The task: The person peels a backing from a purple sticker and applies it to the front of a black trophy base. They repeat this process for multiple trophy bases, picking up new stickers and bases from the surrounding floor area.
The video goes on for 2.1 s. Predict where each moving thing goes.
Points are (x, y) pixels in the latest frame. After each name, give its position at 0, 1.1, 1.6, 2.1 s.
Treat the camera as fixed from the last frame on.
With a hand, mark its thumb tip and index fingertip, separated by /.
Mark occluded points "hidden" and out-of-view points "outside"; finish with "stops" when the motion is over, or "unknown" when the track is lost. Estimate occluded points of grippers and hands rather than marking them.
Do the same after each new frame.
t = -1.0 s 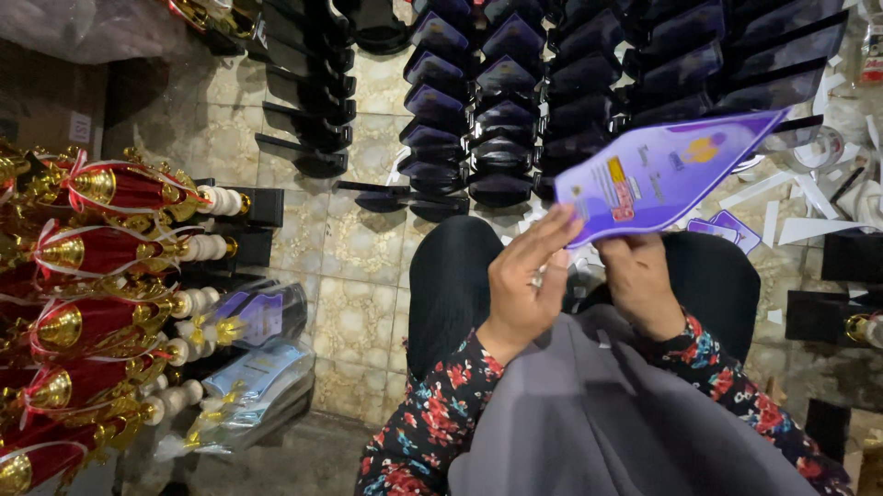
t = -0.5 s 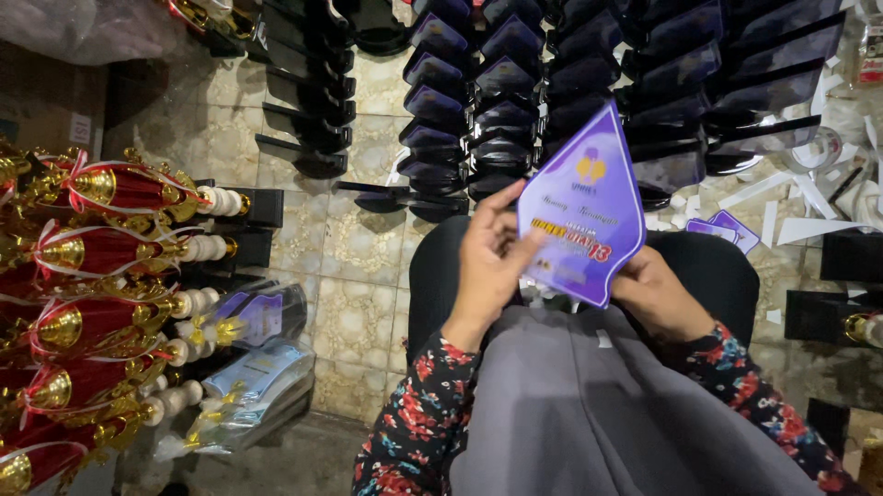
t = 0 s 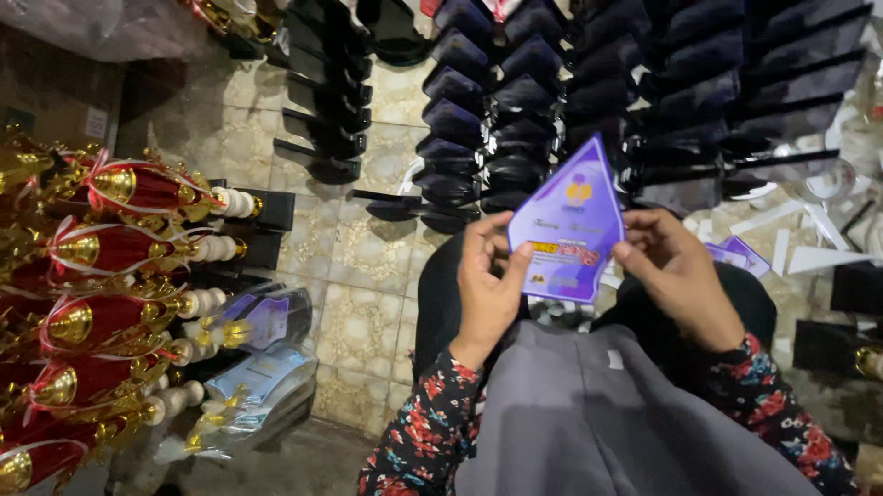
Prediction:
black trophy base: (395, 32) (395, 32) (393, 35) (362, 139)
left hand: (528, 254)/(510, 227) (364, 10)/outside (368, 26)/(366, 20) (271, 101)/(263, 81)

